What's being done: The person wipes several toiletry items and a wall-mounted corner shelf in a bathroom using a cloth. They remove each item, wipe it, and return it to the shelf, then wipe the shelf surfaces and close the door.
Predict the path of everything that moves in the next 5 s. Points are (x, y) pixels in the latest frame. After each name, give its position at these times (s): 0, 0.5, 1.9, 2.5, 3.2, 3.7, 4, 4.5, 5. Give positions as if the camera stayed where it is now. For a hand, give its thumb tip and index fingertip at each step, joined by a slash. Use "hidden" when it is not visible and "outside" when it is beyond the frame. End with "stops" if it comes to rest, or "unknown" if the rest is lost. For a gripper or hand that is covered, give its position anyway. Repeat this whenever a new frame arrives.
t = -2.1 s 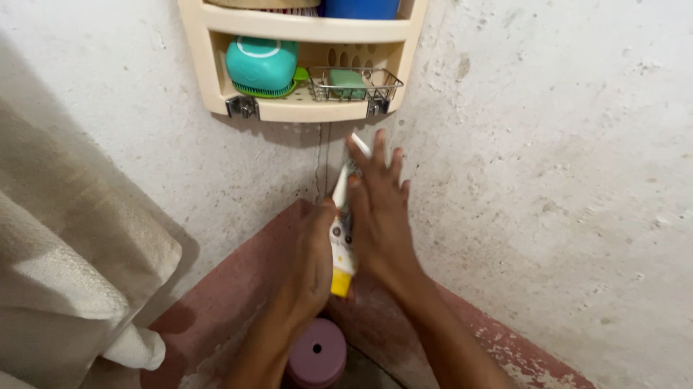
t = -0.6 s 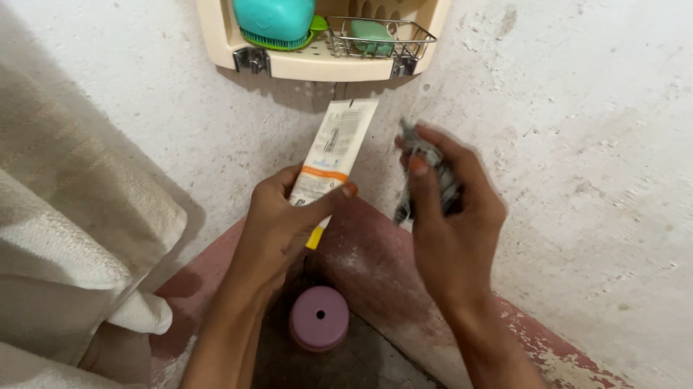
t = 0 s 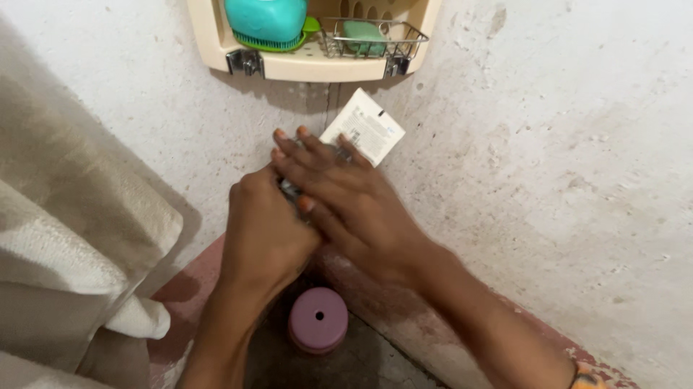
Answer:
white face wash tube with yellow cap: (344, 149) (342, 157) (276, 142) (272, 108) (291, 102) (254, 131) (272, 140) (283, 144) (252, 157)
small grey cloth: (309, 171) (306, 185) (373, 153) (297, 142) (341, 163) (320, 168) (346, 171) (349, 200) (325, 181)
left hand: (322, 198)/(316, 178) (336, 211)/(320, 190) (256, 151)/(297, 152) (263, 135)/(314, 124) (269, 131)/(311, 121) (289, 110)/(297, 120) (284, 119)/(303, 110) (305, 133)/(316, 116) (300, 140)/(285, 146)
right hand: (308, 197)/(278, 152) (317, 189)/(293, 146) (400, 127)/(365, 123) (310, 151)/(311, 115) (322, 151)/(307, 149) (322, 172)/(338, 129) (365, 161)/(336, 173) (354, 168)/(323, 191) (314, 181)/(323, 173)

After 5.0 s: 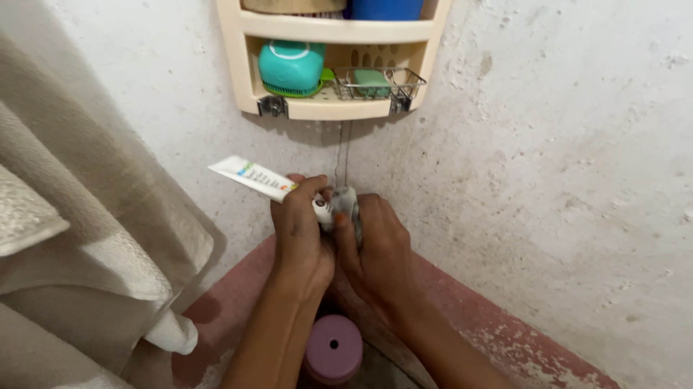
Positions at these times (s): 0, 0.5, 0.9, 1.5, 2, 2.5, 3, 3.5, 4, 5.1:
white face wash tube with yellow cap: (284, 191) (296, 189) (311, 198) (319, 196) (338, 242) (331, 241) (326, 226) (353, 242) (367, 221) (344, 218)
small grey cloth: (346, 210) (346, 217) (364, 251) (327, 225) (334, 206) (322, 216) (322, 253) (364, 182) (418, 212) (353, 191)
left hand: (324, 176)/(310, 181) (323, 185)/(319, 181) (342, 196)/(337, 179) (278, 186)/(338, 169) (320, 198)/(355, 188) (311, 198)/(350, 186) (305, 199)/(343, 190) (362, 217)/(372, 201) (335, 209)/(342, 221) (302, 197)/(325, 201)
right hand: (338, 210)/(345, 203) (343, 225)/(349, 212) (367, 213)/(347, 249) (321, 239)/(313, 196) (333, 190)/(343, 141) (324, 201)/(330, 151) (323, 245)/(327, 191) (376, 158)/(362, 193) (436, 161)/(409, 195) (351, 193)/(355, 155)

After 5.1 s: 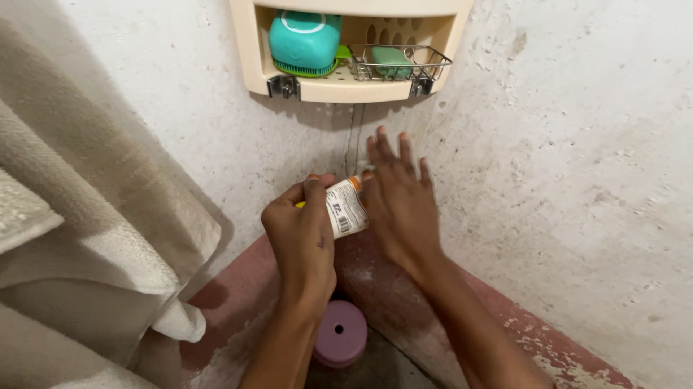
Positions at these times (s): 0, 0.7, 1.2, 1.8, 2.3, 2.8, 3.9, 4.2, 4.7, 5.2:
white face wash tube with yellow cap: (358, 201) (392, 197) (392, 193) (360, 134) outside hidden outside outside outside outside
small grey cloth: (368, 173) (326, 204) (323, 195) (435, 166) (520, 32) outside outside outside outside outside
left hand: (314, 178)/(338, 183) (308, 187)/(334, 189) (306, 188)/(330, 191) (293, 128)/(310, 127) (338, 18)/(346, 26) unknown
right hand: (366, 175)/(371, 135) (338, 213)/(326, 172) (332, 204)/(321, 168) (436, 131)/(421, 124) outside unknown

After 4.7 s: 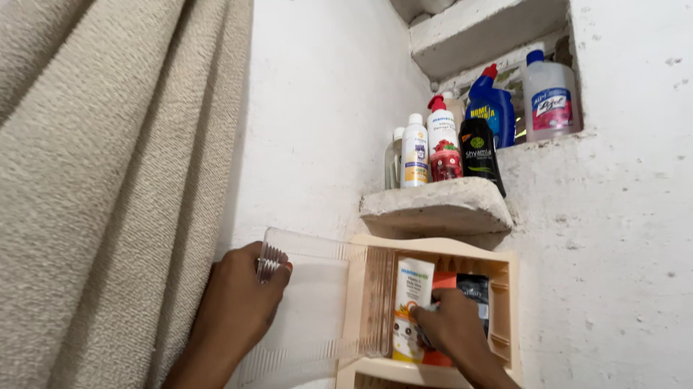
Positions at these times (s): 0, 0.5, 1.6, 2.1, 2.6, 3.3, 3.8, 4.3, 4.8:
small grey cloth: (426, 324) (411, 326) (426, 319) (473, 307) (431, 324) (423, 324) (468, 307) outside outside
clear plastic cabinet door: (319, 306) (315, 309) (316, 313) (316, 311) (315, 313) (315, 311) (321, 313) (342, 317) (342, 330)
left hand: (290, 264)/(281, 269) (283, 276)/(276, 288) (282, 278)/(275, 290) (280, 274)/(272, 285) (279, 275)/(271, 289) (278, 276)/(271, 290) (279, 277)/(265, 278) (283, 323)/(302, 263) outside/(338, 352)
right hand: (413, 309)/(421, 312) (400, 311)/(409, 315) (407, 307)/(422, 314) (454, 293)/(464, 296) (411, 306)/(421, 316) (412, 310)/(418, 317) (460, 297)/(464, 296) outside outside

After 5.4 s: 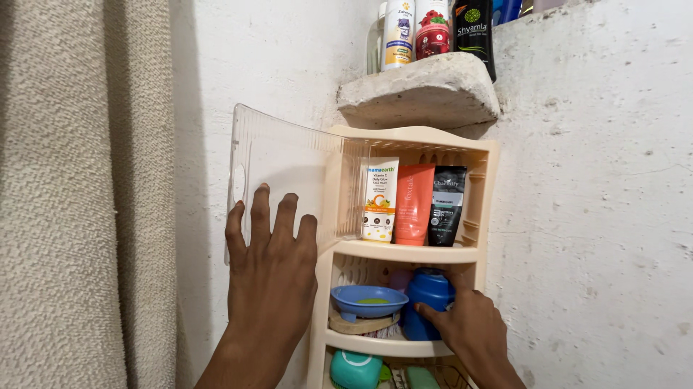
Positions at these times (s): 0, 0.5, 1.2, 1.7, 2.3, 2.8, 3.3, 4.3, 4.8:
small grey cloth: hidden hidden (457, 296) (469, 298) (480, 295) (504, 342) outside outside outside
clear plastic cabinet door: (292, 182) (291, 179) (427, 292) stops
blue plastic jar: (427, 305) (424, 299) (431, 301) (438, 304) (452, 300) (490, 326) outside outside outside
left hand: (291, 267)/(305, 220) (299, 272)/(310, 227) (341, 297)/(353, 257) (356, 268)/(362, 243) (439, 301)/(413, 273) (478, 349)/(439, 290) outside/(446, 380) outside outside
right hand: (418, 309)/(444, 271) (419, 298)/(445, 266) (422, 300)/(451, 262) (430, 302)/(497, 271) (441, 296)/(517, 276) (457, 328)/(540, 322) outside outside outside

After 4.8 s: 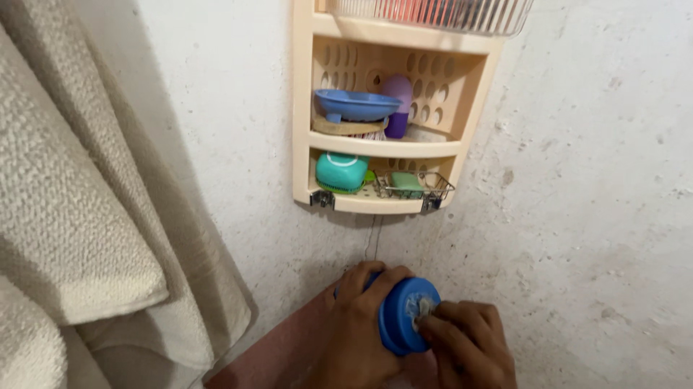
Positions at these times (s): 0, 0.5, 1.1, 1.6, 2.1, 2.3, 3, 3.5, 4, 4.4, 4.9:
small grey cloth: (427, 313) (453, 295) (439, 310) (385, 287) (385, 269) (386, 258) (392, 274) (410, 270) (435, 286) (411, 285) (429, 247)
blue plastic jar: (395, 311) (397, 310) (396, 308) (388, 318) (384, 303) (385, 296) (373, 304) (393, 302) (398, 289) (391, 282) (398, 283)
left hand: (413, 347)/(405, 272) (409, 352)/(406, 275) (408, 344)/(408, 267) (420, 335)/(409, 271) (412, 310)/(384, 246) (408, 336)/(381, 251) (399, 282)/(375, 260) (391, 267)/(379, 256) (382, 254)/(388, 255) (403, 251)/(386, 252) (390, 246)/(392, 251)
right hand: (429, 333)/(427, 320) (449, 314)/(440, 302) (438, 325)/(430, 317) (399, 293)/(390, 249) (400, 275)/(391, 241) (400, 262)/(386, 229) (400, 285)/(403, 246) (422, 245)/(404, 233) (433, 266)/(406, 269) (431, 263)/(435, 237) (441, 233)/(417, 236)

